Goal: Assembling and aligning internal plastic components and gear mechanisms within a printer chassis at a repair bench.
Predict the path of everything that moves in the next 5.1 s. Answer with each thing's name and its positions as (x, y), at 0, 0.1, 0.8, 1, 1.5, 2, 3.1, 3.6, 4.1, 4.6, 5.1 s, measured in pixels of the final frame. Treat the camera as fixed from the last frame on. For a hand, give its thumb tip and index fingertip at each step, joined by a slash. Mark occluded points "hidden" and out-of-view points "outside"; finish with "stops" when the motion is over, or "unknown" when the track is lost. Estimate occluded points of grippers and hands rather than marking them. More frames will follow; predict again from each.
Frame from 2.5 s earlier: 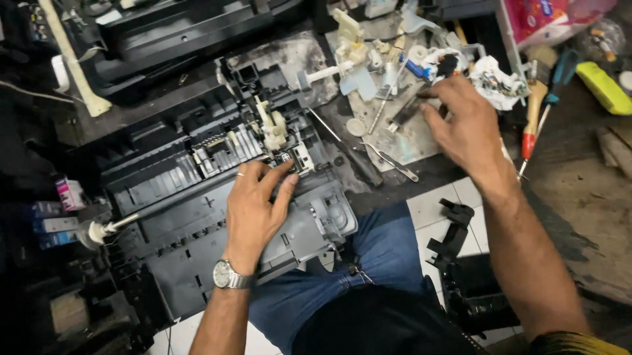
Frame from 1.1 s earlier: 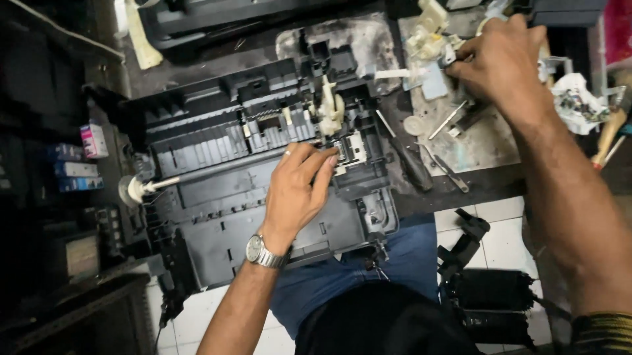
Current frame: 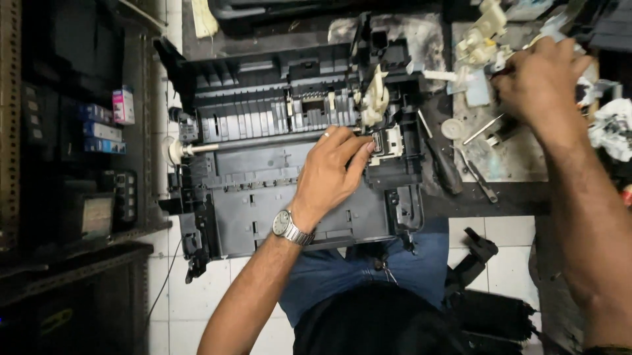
tiny metal spring: hidden hidden hidden hidden (422, 173) (400, 164) (398, 159) stops
left hand: (371, 147)/(371, 141) (371, 148)/(371, 142) (372, 154)/(373, 145) (373, 152)/(374, 141) (390, 164)/(390, 157) (380, 151)/(381, 145) stops
right hand: (503, 83)/(516, 71) (503, 83)/(516, 75) (561, 72)/(563, 55) (503, 139)/(509, 132) (423, 178)/(428, 175) (405, 166)/(410, 160) (397, 167)/(409, 162) (397, 165)/(405, 160) (395, 163)/(407, 163) stops

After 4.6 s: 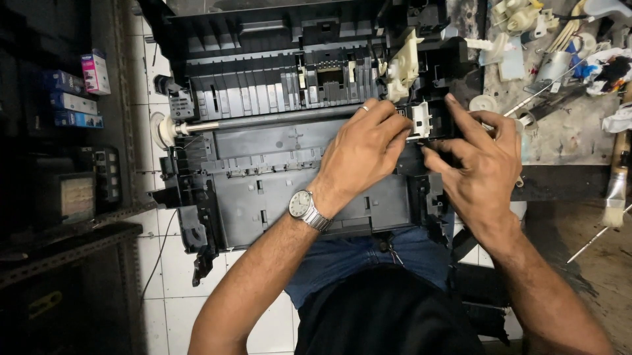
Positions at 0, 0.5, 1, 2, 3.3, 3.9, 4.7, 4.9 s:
curved metal tweezers: hidden hidden hidden hidden hidden (500, 152) (535, 148) (515, 143)
left hand: (407, 131)/(405, 129) (407, 132)/(406, 129) (405, 131)/(406, 129) (408, 113)/(420, 109) (407, 146)/(420, 116) (412, 152)/(419, 119) stops
right hand: (421, 145)/(435, 145) (420, 144)/(433, 143) (419, 144)/(433, 144) (424, 144)/(436, 149) (444, 160)/(443, 147) (501, 163)/(515, 152) (546, 164)/(547, 147) (519, 154)/(527, 140)

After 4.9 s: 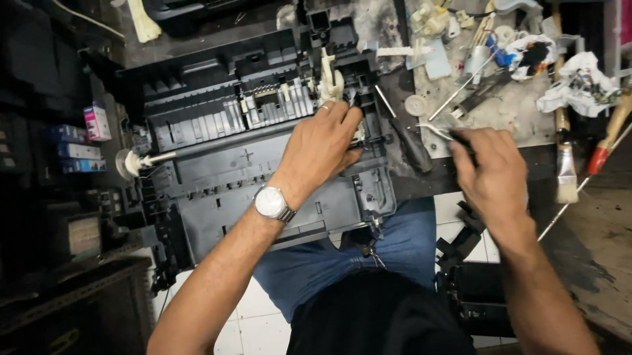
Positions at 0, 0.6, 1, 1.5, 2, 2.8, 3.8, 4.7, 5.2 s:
thin metal pick tool: (449, 100) (449, 100) (431, 104) (506, 153) (422, 165) (427, 169) (425, 176) (424, 188) (433, 184)
right hand: (451, 144)/(456, 130) (455, 116)/(446, 89) (454, 104)/(439, 83) (500, 158)/(510, 147) (418, 164)/(433, 162) (426, 173)/(433, 165) (426, 182)/(430, 175) (426, 189)/(428, 184) (433, 183)/(434, 179)

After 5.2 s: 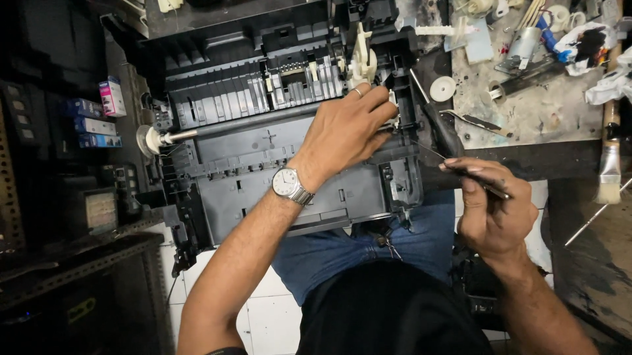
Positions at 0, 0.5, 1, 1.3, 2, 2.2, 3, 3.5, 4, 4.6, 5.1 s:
thin metal pick tool: (476, 177) (476, 177) (480, 175) (480, 177) (480, 175) (482, 173) (484, 175) (483, 172) (490, 166) stops
left hand: (388, 135)/(382, 118) (386, 137)/(384, 117) (359, 120)/(367, 121) (391, 105)/(406, 95) (403, 93)/(400, 95) (387, 96)/(374, 110) (367, 147)/(377, 119) (387, 149)/(401, 112) (395, 140)/(394, 116) (400, 133)/(391, 117) (396, 134)/(390, 115)
right hand: (468, 176)/(471, 171) (469, 176)/(475, 172) (473, 174)/(479, 169) (471, 173)/(480, 170) (473, 174)/(479, 169) (475, 172)/(476, 168) (476, 172)/(480, 167) (475, 171)/(466, 164) (486, 165)/(497, 157) (488, 162)/(503, 157) (487, 159)/(500, 156)

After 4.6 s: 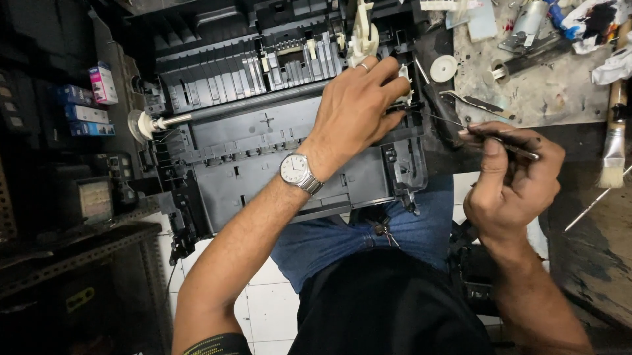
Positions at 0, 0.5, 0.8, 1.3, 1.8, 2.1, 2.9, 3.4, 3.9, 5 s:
thin metal pick tool: (499, 141) (498, 142) (491, 145) (485, 147) (477, 155) (471, 163) (468, 170) (440, 192) (447, 184) (477, 146)
right hand: (494, 141)/(510, 136) (493, 138)/(507, 135) (486, 141)/(501, 140) (481, 139)/(490, 140) (470, 146)/(481, 143) (463, 151)/(476, 146) (456, 153)/(467, 151) (423, 185)/(434, 179) (444, 186)/(445, 177) (507, 148)/(513, 120)

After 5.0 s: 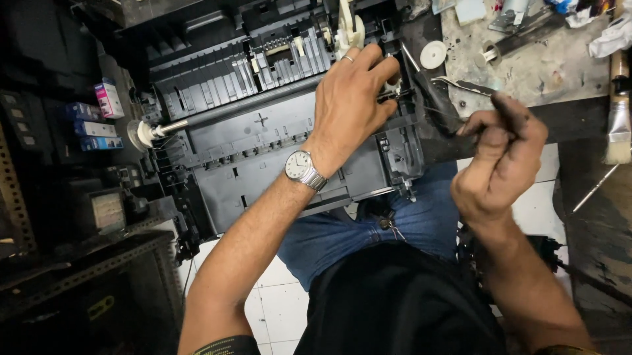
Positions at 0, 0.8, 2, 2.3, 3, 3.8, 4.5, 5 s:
thin metal pick tool: (468, 128) (495, 52) (499, 66) (497, 69) stops
white and black plastic capping unit: (390, 85) (391, 86) (372, 82) (367, 82) (380, 78) (367, 81) stops
left hand: (392, 101)/(385, 82) (394, 105)/(386, 80) (344, 105)/(354, 116) (327, 86)/(344, 84) (296, 68)/(317, 59) (340, 106)/(354, 109) (299, 70)/(327, 53) (331, 102)/(345, 110)
right hand: (498, 128)/(502, 99) outside/(536, 8) (511, 93)/(492, 87) (520, 88)/(496, 82) (400, 76)/(410, 65) (409, 61)/(404, 63) (389, 75)/(406, 73) (392, 60)/(404, 61)

